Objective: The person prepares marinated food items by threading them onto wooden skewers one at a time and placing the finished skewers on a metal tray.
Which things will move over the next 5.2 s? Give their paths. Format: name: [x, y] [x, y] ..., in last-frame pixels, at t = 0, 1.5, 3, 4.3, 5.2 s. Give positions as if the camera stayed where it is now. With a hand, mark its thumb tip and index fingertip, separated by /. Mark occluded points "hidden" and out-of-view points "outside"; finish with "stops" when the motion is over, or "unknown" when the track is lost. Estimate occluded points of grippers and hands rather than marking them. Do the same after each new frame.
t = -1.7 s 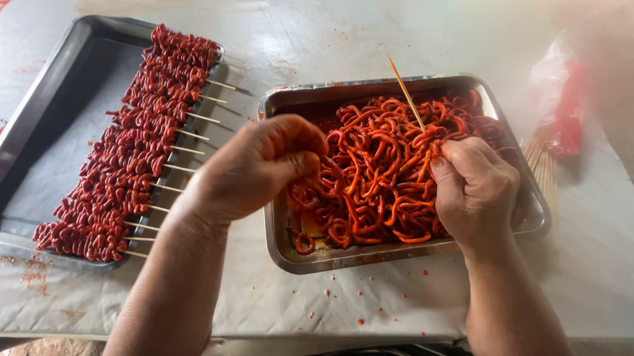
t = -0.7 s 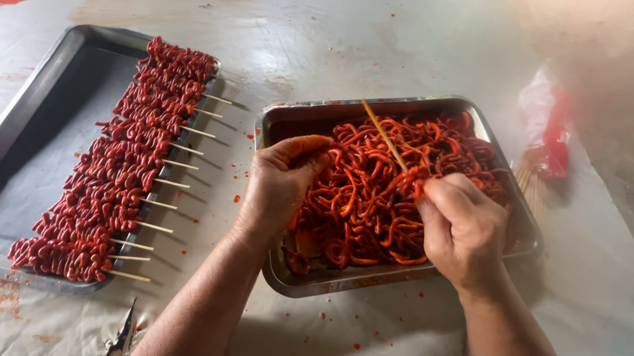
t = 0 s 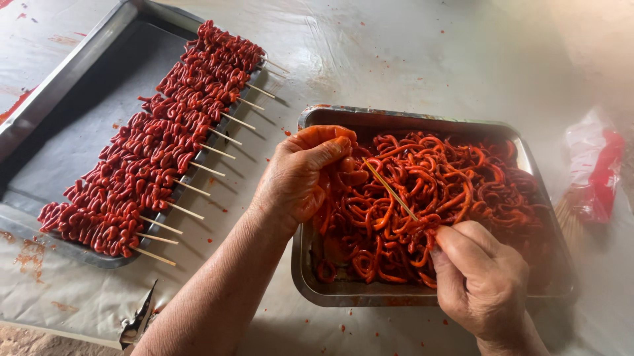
red marinated intestine strand: [345, 170] [365, 167] [368, 173] [379, 171] [370, 168]
left hand: [343, 140]/[346, 135] [367, 152]/[365, 163] [364, 161]/[371, 150] [372, 157]/[369, 157] [356, 146]/[365, 144]
right hand: [443, 244]/[439, 232] [429, 232]/[430, 223] [431, 237]/[436, 228] [429, 234]/[430, 224] [436, 236]/[436, 225]

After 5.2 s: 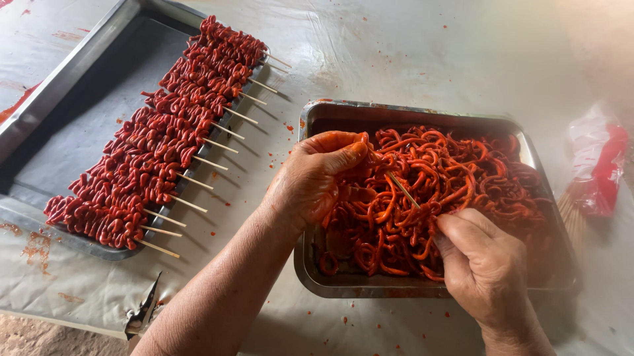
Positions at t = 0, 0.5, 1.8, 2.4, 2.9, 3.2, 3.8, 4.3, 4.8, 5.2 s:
red marinated intestine strand: [372, 164] [379, 166] [371, 165] [390, 166] [389, 165] [384, 165] [393, 171] [384, 168] [380, 170] [387, 174]
left hand: [359, 142]/[368, 140] [366, 152]/[372, 149] [364, 150]/[363, 143] [376, 154]/[383, 156] [360, 139]/[373, 141] [358, 140]/[369, 141] [372, 153]/[381, 150] [363, 150]/[368, 142] [363, 150]/[363, 138] [380, 158]/[378, 148]

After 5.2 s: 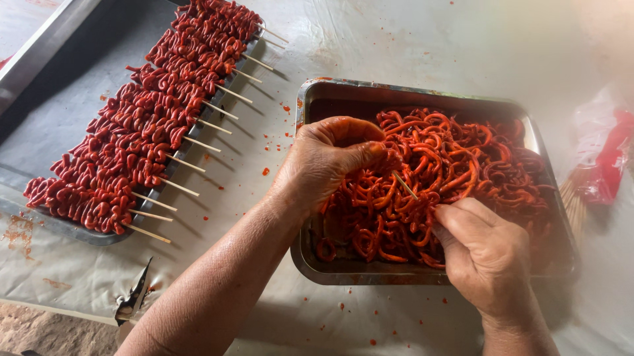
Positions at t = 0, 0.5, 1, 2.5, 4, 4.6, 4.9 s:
wooden skewer with marinated intestines: [415, 197] [420, 193] [418, 196] [416, 197] [410, 188] [400, 158] [393, 158]
red marinated intestine strand: [388, 160] [389, 153] [386, 157] [381, 157] [405, 182] [389, 147] [389, 154]
left hand: [382, 143]/[380, 132] [361, 129]/[374, 130] [358, 129]/[362, 123] [360, 130]/[363, 125] [397, 163]/[402, 164] [388, 155]/[388, 136] [398, 177]/[394, 145]
right hand: [439, 225]/[437, 211] [446, 220]/[444, 209] [446, 223]/[442, 212] [443, 222]/[439, 211] [425, 218]/[428, 209] [437, 193]/[428, 179] [420, 193]/[417, 183]

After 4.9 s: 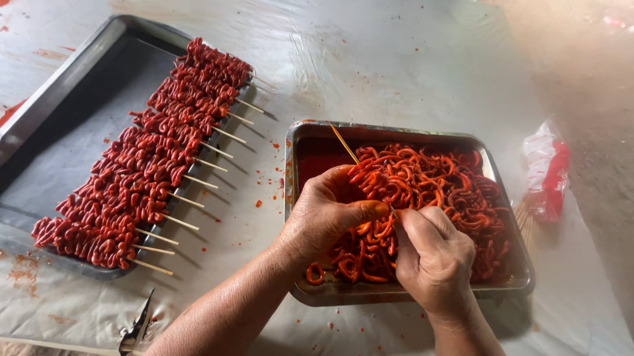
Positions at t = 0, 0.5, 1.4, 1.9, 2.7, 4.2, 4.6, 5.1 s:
wooden skewer with marinated intestines: [378, 188] [372, 197] [369, 198] [408, 176] [442, 163] [373, 206] [371, 204] [373, 194]
red marinated intestine strand: [374, 184] [368, 192] [367, 196] [408, 178] [442, 163] [373, 206] [371, 204] [373, 196]
red marinated intestine strand: hidden hidden hidden [318, 210] [327, 197] [320, 172] [325, 167] [339, 168]
left hand: [383, 206]/[379, 175] [384, 219]/[385, 196] [362, 184]/[375, 183] [333, 162]/[338, 145] [324, 179]/[320, 177] [314, 149]/[319, 140] [323, 154]/[324, 144] [327, 151]/[342, 159]
right hand: [404, 219]/[400, 212] [390, 230]/[391, 220] [394, 227]/[389, 217] [425, 209]/[428, 202] [454, 197]/[461, 196] [400, 229]/[400, 226] [399, 230]/[397, 225] [397, 227]/[398, 221]

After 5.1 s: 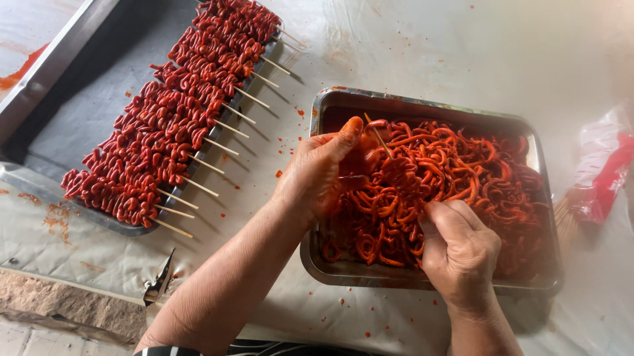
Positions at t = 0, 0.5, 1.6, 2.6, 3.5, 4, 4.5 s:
wooden skewer with marinated intestines: [401, 174] [398, 185] [391, 196] [393, 185] [394, 184] [434, 165] [443, 166]
red marinated intestine strand: [401, 176] [398, 185] [391, 196] [393, 185] [396, 187] [436, 172] [446, 175]
red marinated intestine strand: [369, 143] [357, 128] [350, 155] [352, 139] [379, 157] [430, 151] [440, 152]
left hand: [356, 123]/[371, 132] [342, 121]/[358, 119] [340, 156]/[364, 136] [347, 121]/[351, 118] [370, 138]/[378, 135] [363, 143]/[364, 134] [342, 164]/[350, 165]
right hand: [424, 211]/[426, 205] [421, 216]/[423, 210] [419, 226]/[420, 218] [416, 220]/[418, 212] [410, 219]/[414, 212] [446, 209]/[455, 206] [458, 211]/[467, 207]

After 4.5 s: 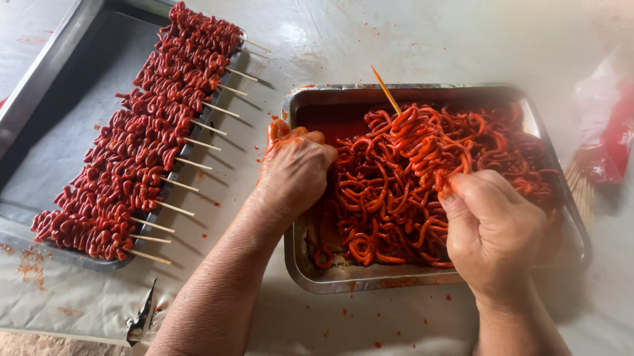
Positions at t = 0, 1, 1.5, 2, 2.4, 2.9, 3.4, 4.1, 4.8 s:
wooden skewer with marinated intestines: [419, 141] [380, 173] [378, 182] [376, 177] [374, 173] [374, 173] [379, 169] [374, 171] [387, 167]
red marinated intestine strand: [424, 150] [385, 180] [384, 187] [382, 185] [379, 178] [380, 178] [385, 175] [381, 178] [393, 172]
red marinated intestine strand: [408, 124] [368, 160] [364, 169] [363, 166] [361, 163] [363, 162] [367, 157] [362, 160] [373, 156]
red marinated intestine strand: [331, 163] [319, 148] [318, 149] [320, 147] [326, 150] [331, 141] [334, 153] [329, 146] [338, 143]
left hand: [318, 163]/[328, 164] [308, 119]/[317, 115] [306, 117]/[311, 105] [306, 114]/[309, 105] [313, 118]/[314, 109] [315, 119]/[317, 112] [323, 112]/[334, 138] [309, 116]/[318, 105] [322, 128]/[328, 117]
right hand: [446, 189]/[453, 181] [422, 212]/[422, 208] [415, 215]/[414, 209] [417, 214]/[415, 209] [420, 212]/[413, 206] [420, 211]/[413, 204] [412, 206]/[414, 200] [411, 206]/[411, 201] [433, 203]/[423, 191]

